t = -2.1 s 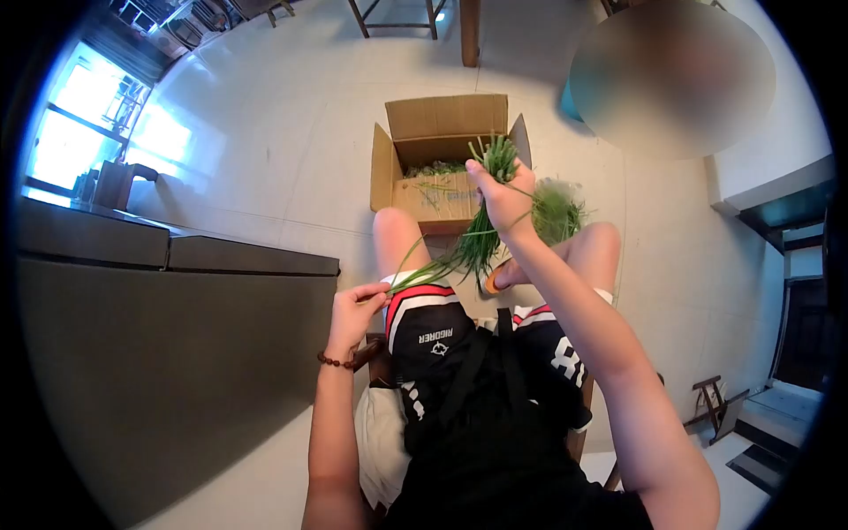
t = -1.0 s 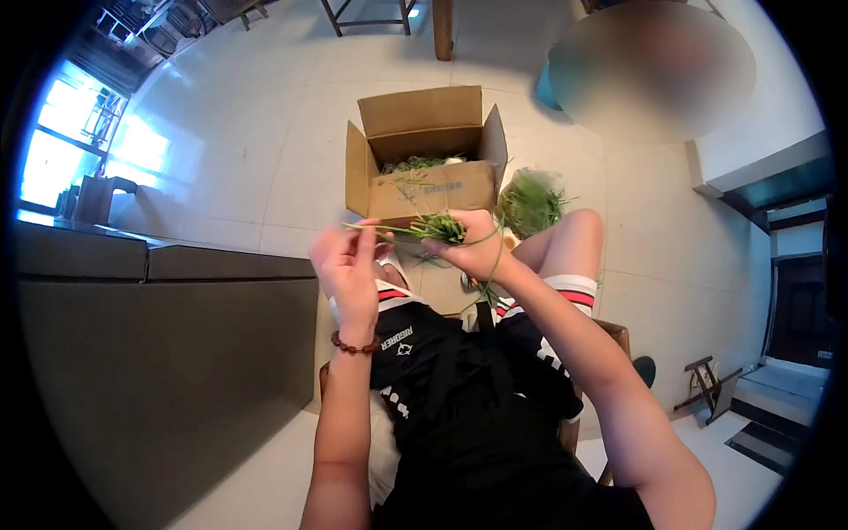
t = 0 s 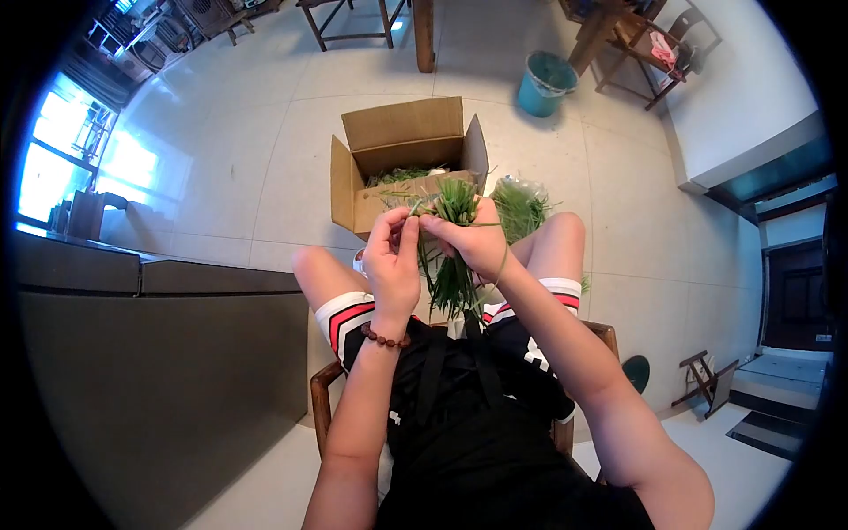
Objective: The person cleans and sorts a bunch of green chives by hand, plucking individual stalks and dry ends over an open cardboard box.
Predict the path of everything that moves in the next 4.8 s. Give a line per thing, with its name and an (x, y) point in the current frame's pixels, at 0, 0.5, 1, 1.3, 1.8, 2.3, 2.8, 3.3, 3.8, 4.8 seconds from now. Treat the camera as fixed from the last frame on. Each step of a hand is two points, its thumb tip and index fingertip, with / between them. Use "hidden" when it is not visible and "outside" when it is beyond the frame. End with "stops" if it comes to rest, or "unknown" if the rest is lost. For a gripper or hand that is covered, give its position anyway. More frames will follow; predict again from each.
bunch of green chives: (453, 241) (451, 231) (448, 202) (447, 207) (487, 227) (448, 257) (475, 201) (468, 195) (424, 152) (376, 168)
left hand: (414, 220)/(411, 213) (427, 227)/(425, 213) (486, 296)/(482, 263) (490, 290)/(490, 267) (506, 193)/(500, 174) (519, 150)/(511, 163) (413, 156)/(431, 153) (452, 148)/(458, 141) (425, 110)/(430, 119) (387, 153)/(387, 157)
right hand: (426, 216)/(429, 214) (418, 208)/(423, 212) (433, 175)/(438, 187) (429, 175)/(436, 189) (412, 215)/(418, 203) (416, 200)/(426, 195) (464, 149)/(466, 160) (457, 147)/(453, 149) (400, 107)/(410, 116) (393, 140)/(395, 141)

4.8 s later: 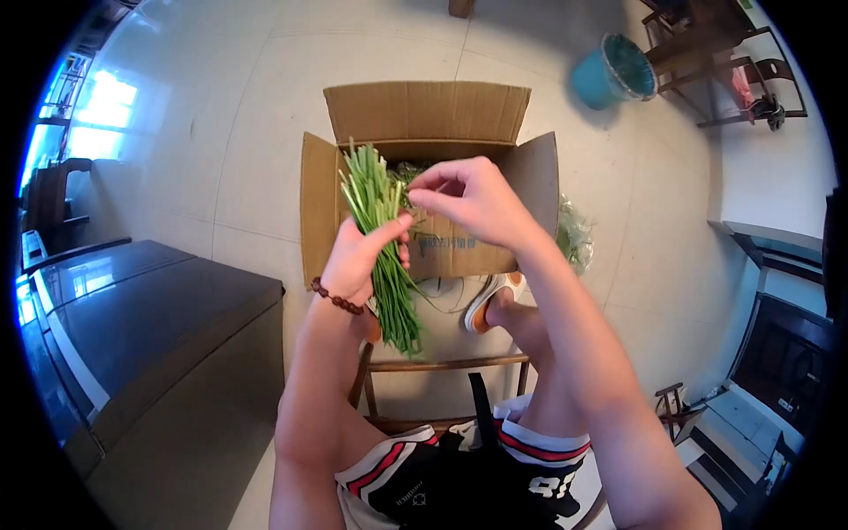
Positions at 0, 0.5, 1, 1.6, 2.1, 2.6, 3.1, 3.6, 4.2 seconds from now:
bunch of green chives: (382, 245) (363, 219) (359, 212) (354, 208) (355, 209) (348, 205) (354, 204) (266, 215) (313, 214)
single green chive stalk: hidden (390, 188) (389, 177) (391, 185) (394, 189) (389, 181) (389, 176) (517, 221) (397, 246)
left hand: (405, 218)/(402, 217) (390, 201)/(389, 202) (374, 183)/(376, 179) (380, 192)/(378, 186) (381, 191)/(379, 188) (375, 190)/(373, 187) (381, 185)/(378, 184) (269, 176)/(269, 180) (331, 184)/(332, 188)
right hand: (421, 198)/(421, 190) (404, 153)/(399, 157) (396, 145)/(387, 150) (386, 165)/(391, 175) (394, 159)/(402, 166) (413, 136)/(411, 148) (379, 165)/(382, 173) (508, 158)/(510, 180) (391, 212)/(399, 207)

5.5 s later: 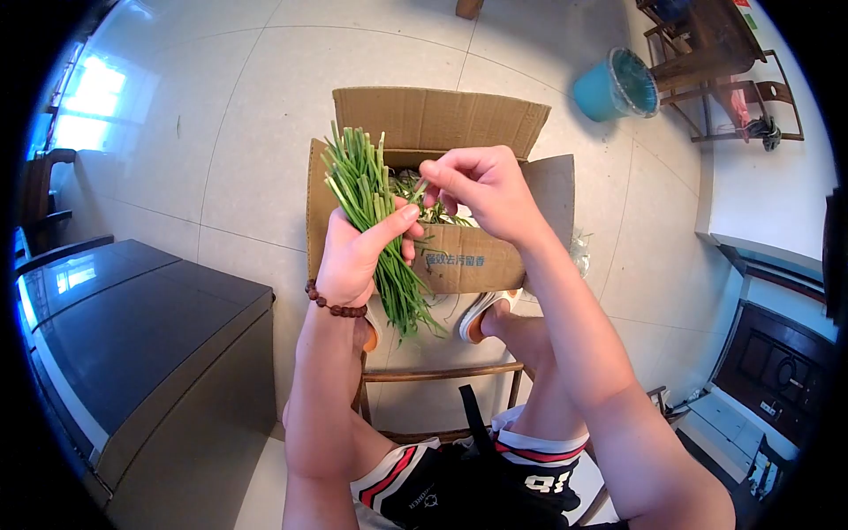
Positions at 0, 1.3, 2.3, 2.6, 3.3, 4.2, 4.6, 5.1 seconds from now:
bunch of green chives: (378, 229) (338, 235) (365, 238) (358, 236) (336, 233) (341, 231) (340, 231) (314, 233)
single green chive stalk: (415, 196) (540, 186) (402, 224) (401, 222) (383, 233) (384, 225) (378, 227) (364, 221)
left hand: (410, 208)/(405, 207) (367, 207)/(365, 208) (379, 190)/(386, 188) (364, 184)/(371, 179) (323, 176)/(330, 168) (355, 183)/(353, 182) (352, 181)/(348, 180) (302, 172)/(301, 174)
right hand: (426, 169)/(424, 188) (585, 110)/(574, 123) (404, 224)/(408, 218) (403, 226)/(402, 231) (415, 228)/(402, 241) (386, 221)/(387, 222) (380, 235)/(383, 235) (396, 254)/(398, 253)

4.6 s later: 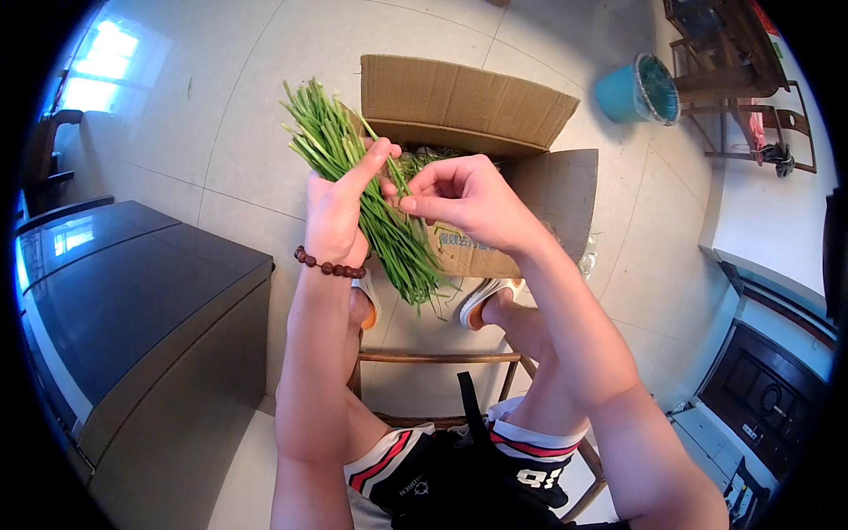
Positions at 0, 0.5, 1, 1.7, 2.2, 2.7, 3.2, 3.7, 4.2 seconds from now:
bunch of green chives: (363, 196) (334, 196) (325, 194) (344, 195) (349, 196) (346, 196) (332, 198) (320, 199) (314, 200)
single green chive stalk: (405, 196) (390, 188) (384, 177) (395, 190) (396, 199) (386, 200) (374, 196) (368, 193) (367, 196)
left hand: (383, 144)/(377, 144) (330, 129)/(326, 132) (307, 128)/(308, 130) (340, 136)/(352, 128) (344, 139)/(359, 130) (337, 136)/(347, 130) (317, 132)/(328, 126) (298, 132)/(311, 127) (282, 134)/(292, 127)
right hand: (407, 205)/(409, 205) (422, 226)/(423, 226) (427, 223)/(441, 222) (432, 198)/(420, 188) (465, 161)/(457, 138) (436, 218)/(422, 221) (434, 242)/(420, 236) (429, 234)/(407, 239) (437, 234)/(422, 252)

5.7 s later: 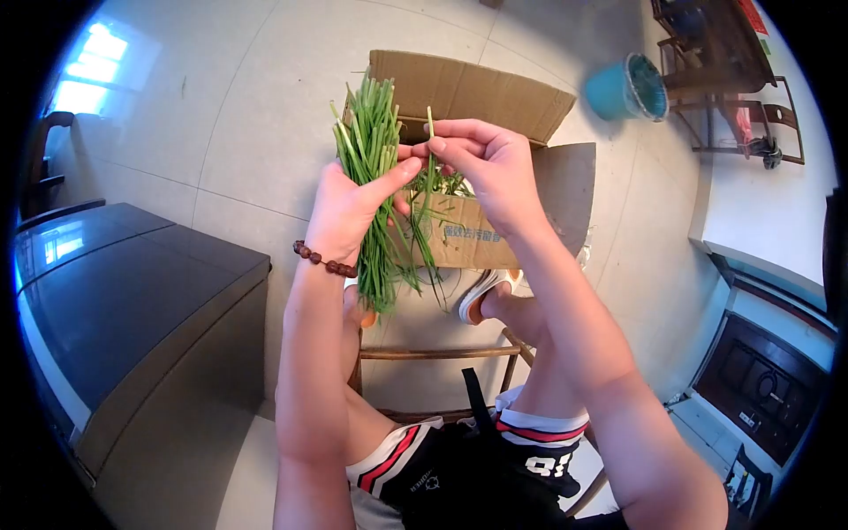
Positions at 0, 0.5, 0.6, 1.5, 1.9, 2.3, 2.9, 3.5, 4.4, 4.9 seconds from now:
bunch of green chives: (372, 192) (395, 191) (394, 191) (397, 189) (400, 192) (404, 193) (401, 202) (404, 205) (386, 191) (402, 193)
single green chive stalk: (428, 185) (437, 169) (439, 182) (437, 187) (442, 185) (443, 181) (441, 182) (442, 182) (427, 180) (443, 180)
left hand: (418, 160)/(417, 152) (437, 162)/(426, 161) (434, 164)/(425, 163) (432, 179)/(428, 170) (434, 182)/(432, 170) (443, 172)/(435, 169) (432, 172)/(435, 173) (432, 175)/(436, 179) (426, 176)/(419, 172) (441, 177)/(433, 172)
right hand: (438, 141)/(431, 130) (440, 148)/(433, 136) (441, 150)/(435, 139) (472, 122)/(471, 111) (462, 154)/(454, 147) (456, 156)/(452, 159) (464, 157)/(462, 159) (466, 153)/(465, 156) (486, 118)/(473, 129) (465, 129)/(458, 152)

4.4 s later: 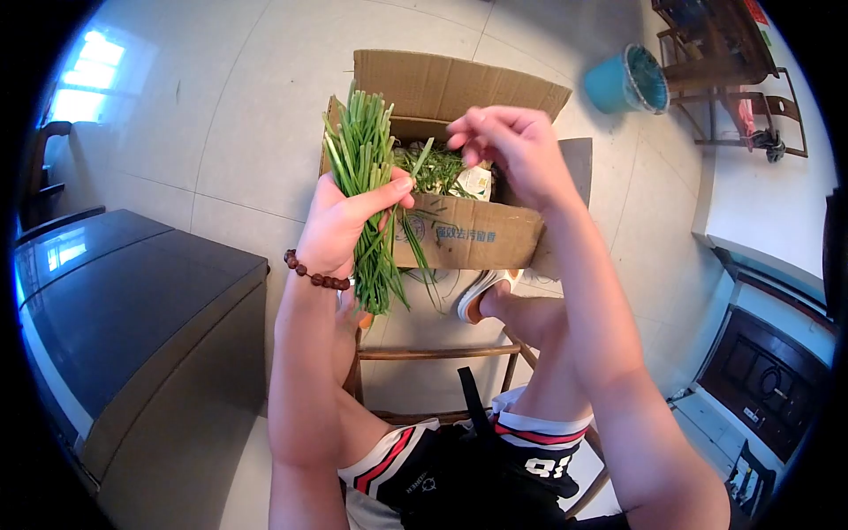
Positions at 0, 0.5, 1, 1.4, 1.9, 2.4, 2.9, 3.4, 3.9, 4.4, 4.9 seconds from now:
bunch of green chives: (366, 199) (383, 200) (363, 201) (321, 196) (357, 207) (451, 195) (435, 199) (487, 182) (465, 177) (465, 177) (465, 185)
single green chive stalk: (408, 185) (426, 185) (414, 174) (411, 231) hidden hidden hidden hidden hidden hidden hidden
single green chive stalk: hidden hidden hidden hidden hidden hidden (632, 125) (522, 176) (496, 163) (497, 160) (490, 168)
left hand: (407, 182)/(400, 177) (422, 182)/(415, 177) (400, 174)/(397, 171) (352, 153)/(347, 153) (390, 171)/(387, 169) (489, 181)/(480, 175) (465, 163)/(453, 167) (521, 156)/(518, 153) (498, 149)/(498, 152) (499, 150)/(497, 151) (482, 150)/(489, 154)
right hand: (469, 117)/(456, 129) (447, 131)/(440, 155) (440, 125)/(444, 141) (403, 213)/(422, 218) (410, 146)/(415, 148) (481, 151)/(480, 150) (698, 132)/(692, 125) (543, 132)/(532, 134) (519, 132)/(511, 128) (512, 128)/(505, 141) (517, 123)/(499, 125)

